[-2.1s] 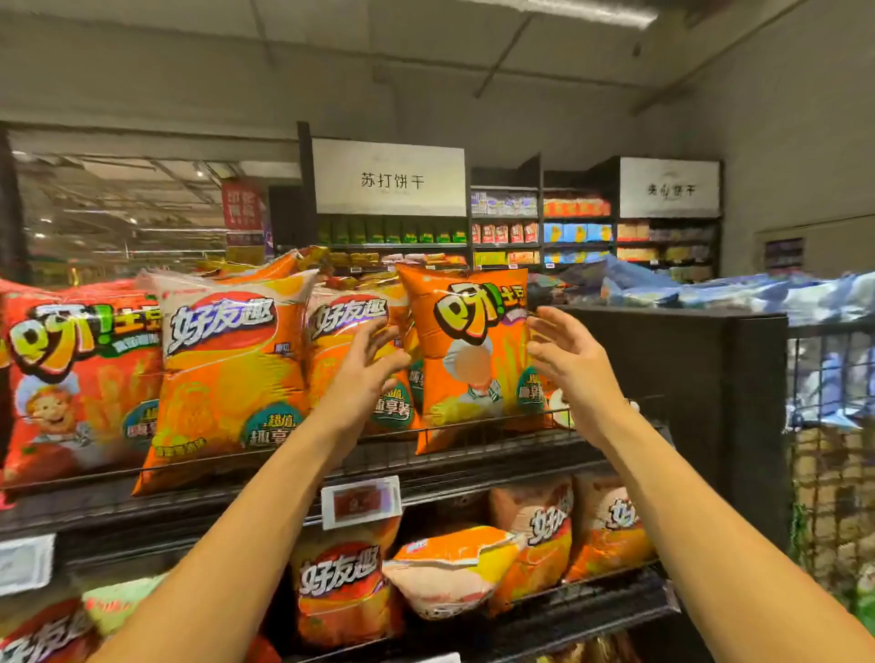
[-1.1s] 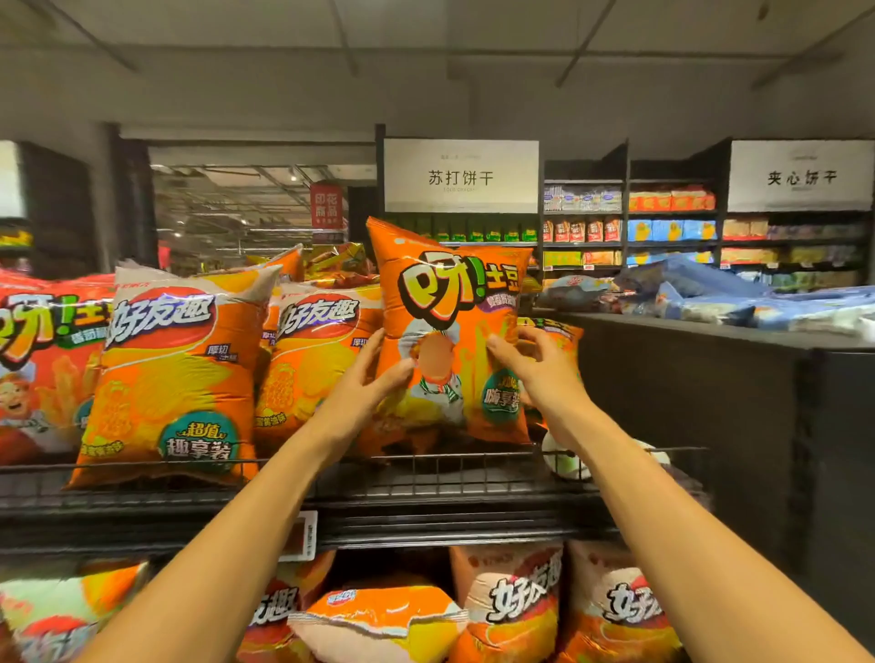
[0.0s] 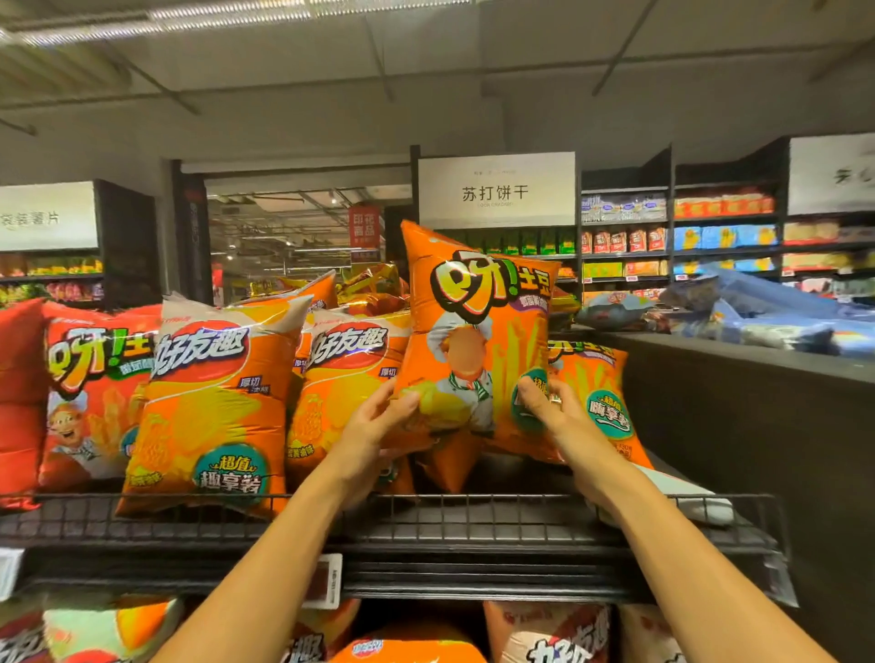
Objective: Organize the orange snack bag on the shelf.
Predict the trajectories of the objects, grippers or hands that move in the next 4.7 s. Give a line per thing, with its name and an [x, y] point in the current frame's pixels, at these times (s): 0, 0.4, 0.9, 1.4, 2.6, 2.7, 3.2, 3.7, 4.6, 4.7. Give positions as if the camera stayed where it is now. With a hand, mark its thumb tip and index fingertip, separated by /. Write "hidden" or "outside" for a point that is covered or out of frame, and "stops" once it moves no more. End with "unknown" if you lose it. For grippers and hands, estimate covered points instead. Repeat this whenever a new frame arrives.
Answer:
orange snack bag with cartoon chef: [476, 349] [476, 330] [466, 330] [464, 349] [491, 333] [485, 331] [475, 333] [477, 333] [455, 340] [454, 338]
left hand: [426, 402]/[423, 376] [429, 410]/[426, 354] [399, 388]/[413, 358] [406, 394]/[428, 388] [428, 406]/[412, 364] [429, 407]/[417, 366] [426, 411]/[425, 372] [425, 411]/[424, 376] [403, 340]/[440, 357] [402, 335]/[437, 352]
right hand: [520, 383]/[525, 374] [539, 376]/[522, 374] [538, 372]/[531, 355] [522, 395]/[537, 353] [538, 384]/[542, 360] [526, 387]/[541, 354] [534, 410]/[518, 346] [533, 393]/[512, 355] [513, 345]/[514, 318] [514, 342]/[515, 316]

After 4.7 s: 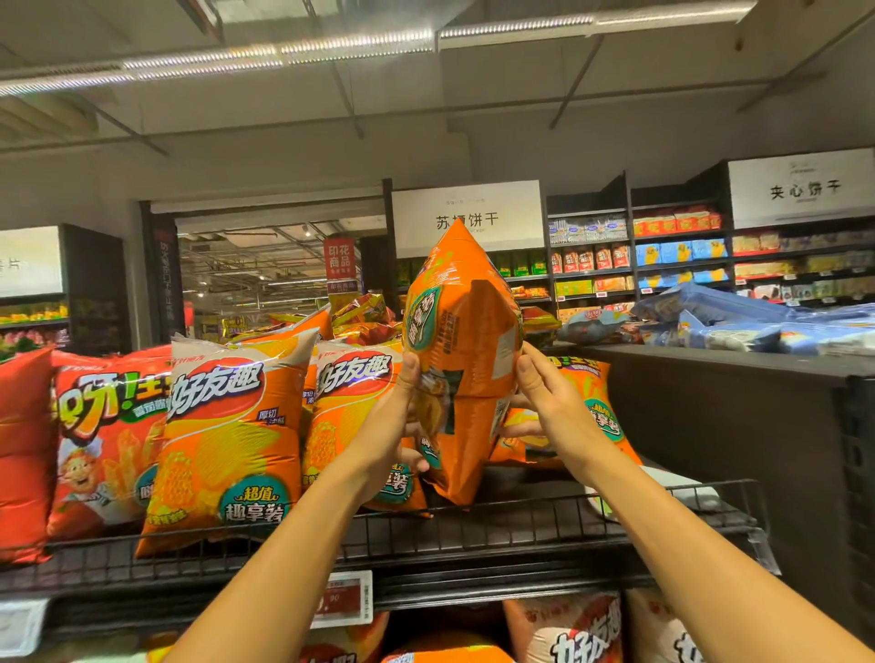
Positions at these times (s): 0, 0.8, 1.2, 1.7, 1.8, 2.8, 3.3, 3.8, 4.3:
orange snack bag with cartoon chef: [462, 360] [500, 392] [492, 368] [490, 361] [489, 365] [475, 350] [471, 394] [471, 386] [482, 346]
left hand: [420, 360]/[445, 374] [492, 425]/[444, 344] [449, 400]/[424, 348] [432, 431]/[421, 372] [427, 427]/[426, 385] [421, 398]/[407, 344] unknown
right hand: [516, 360]/[511, 336] [553, 377]/[525, 397] [534, 408]/[529, 359] [510, 435]/[509, 366] [511, 431]/[507, 370] [529, 400]/[521, 344] [513, 348]/[487, 383] [511, 346]/[492, 382] [521, 361]/[529, 331]

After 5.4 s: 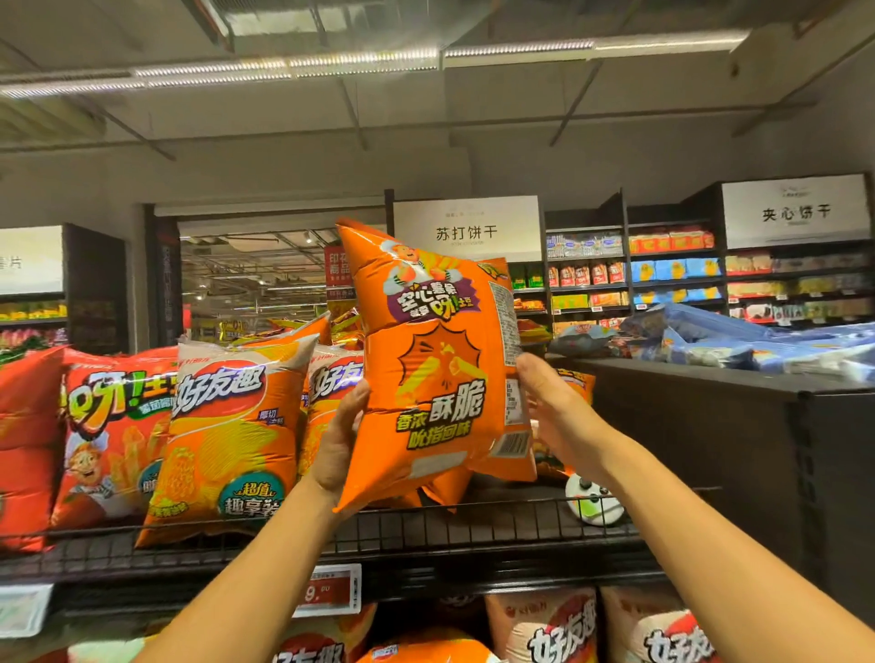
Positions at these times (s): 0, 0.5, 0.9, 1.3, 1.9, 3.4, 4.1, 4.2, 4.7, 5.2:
orange snack bag with cartoon chef: [437, 362] [447, 360] [441, 356] [443, 361] [450, 374] [446, 372] [451, 395] [453, 392] [451, 386] [448, 380]
left hand: [386, 395]/[433, 383] [398, 393]/[410, 386] [400, 394]/[406, 381] [402, 401]/[405, 384] [397, 454]/[395, 392] [400, 438]/[399, 388] [411, 376]/[421, 404] [394, 379]/[398, 384] unknown
right hand: [503, 360]/[498, 359] [493, 373]/[499, 346] [499, 390]/[482, 373] [493, 394]/[480, 378] [488, 444]/[487, 377] [503, 432]/[495, 377] [514, 386]/[491, 387] [516, 369]/[486, 382] unknown

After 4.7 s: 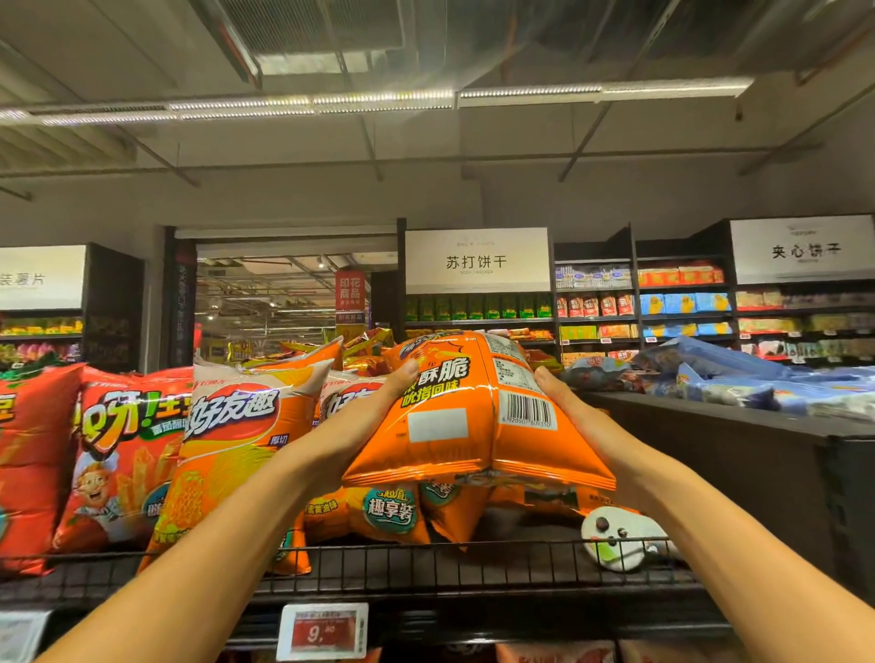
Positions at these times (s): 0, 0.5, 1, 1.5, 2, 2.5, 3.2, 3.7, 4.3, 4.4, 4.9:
orange snack bag with cartoon chef: [467, 418] [466, 411] [462, 415] [466, 412] [478, 394] [487, 365] [467, 402] [485, 371] [471, 439] [473, 437] [477, 455]

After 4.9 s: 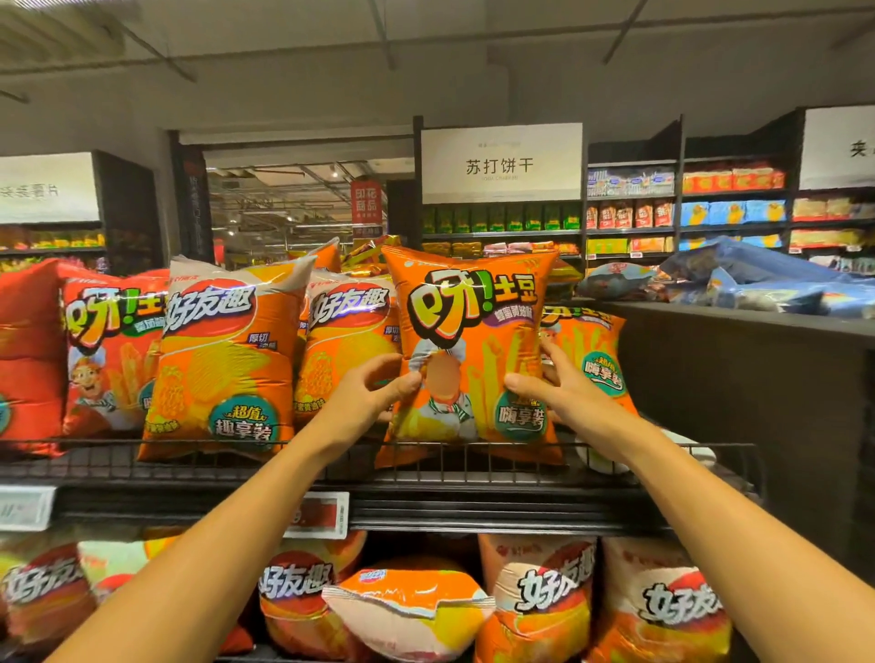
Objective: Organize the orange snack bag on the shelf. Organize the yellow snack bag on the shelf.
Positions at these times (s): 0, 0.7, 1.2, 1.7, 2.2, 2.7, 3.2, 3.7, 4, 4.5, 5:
yellow and white chip bag: [226, 358] [226, 358] [226, 358] [226, 358] [225, 358] [214, 300] [216, 317] [219, 316] [232, 331] [237, 341] [212, 318]
left hand: [421, 376]/[413, 355] [413, 365]/[413, 356] [316, 347]/[324, 334] [125, 369]/[129, 359] [157, 397]/[181, 416] [123, 358]/[179, 334] [143, 394]/[164, 366] [144, 419]/[167, 359] [146, 431]/[170, 368] [153, 435]/[176, 367] [127, 397]/[189, 374]
right hand: [506, 381]/[526, 331] [510, 369]/[532, 323] [472, 324]/[483, 276] [262, 365]/[281, 338] [199, 395]/[275, 385] [217, 349]/[262, 327] [219, 387]/[250, 357] [216, 406]/[248, 343] [230, 432]/[257, 358] [222, 431]/[248, 358] [185, 385]/[248, 359]

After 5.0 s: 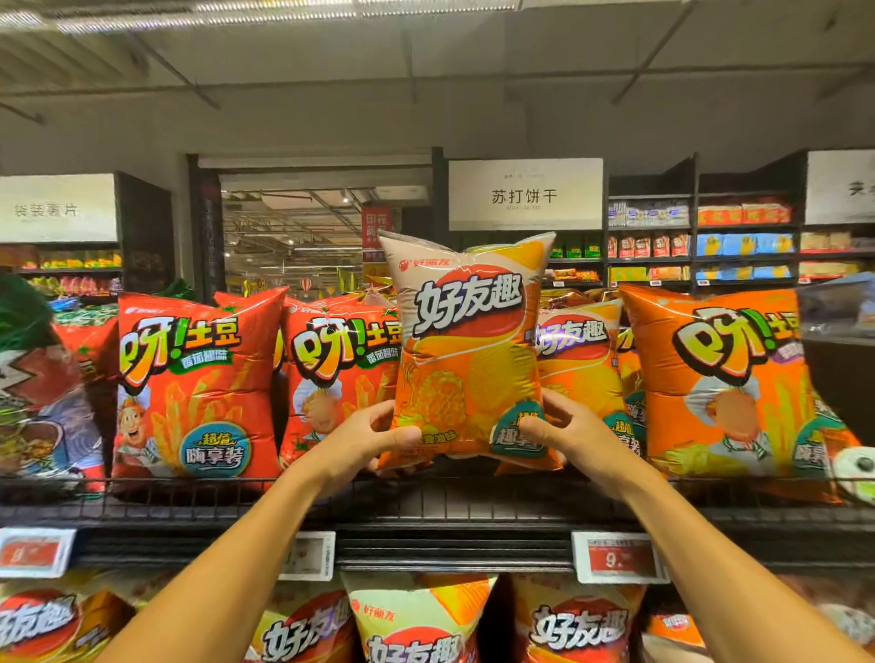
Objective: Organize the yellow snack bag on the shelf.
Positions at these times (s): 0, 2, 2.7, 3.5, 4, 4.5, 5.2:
yellow and white chip bag: [468, 351] [500, 345] [501, 332] [493, 339] [470, 351] [471, 355] [473, 374]
left hand: [423, 434]/[422, 407] [443, 369]/[450, 373] [450, 385]/[425, 337] [456, 368]/[461, 342] [467, 367]/[453, 342] [418, 378]/[441, 355] [403, 349]/[427, 355]
right hand: [521, 423]/[507, 393] [566, 341]/[527, 356] [527, 376]/[540, 339] [555, 370]/[546, 330] [523, 355]/[527, 321] [535, 368]/[519, 349] [538, 335]/[496, 366]

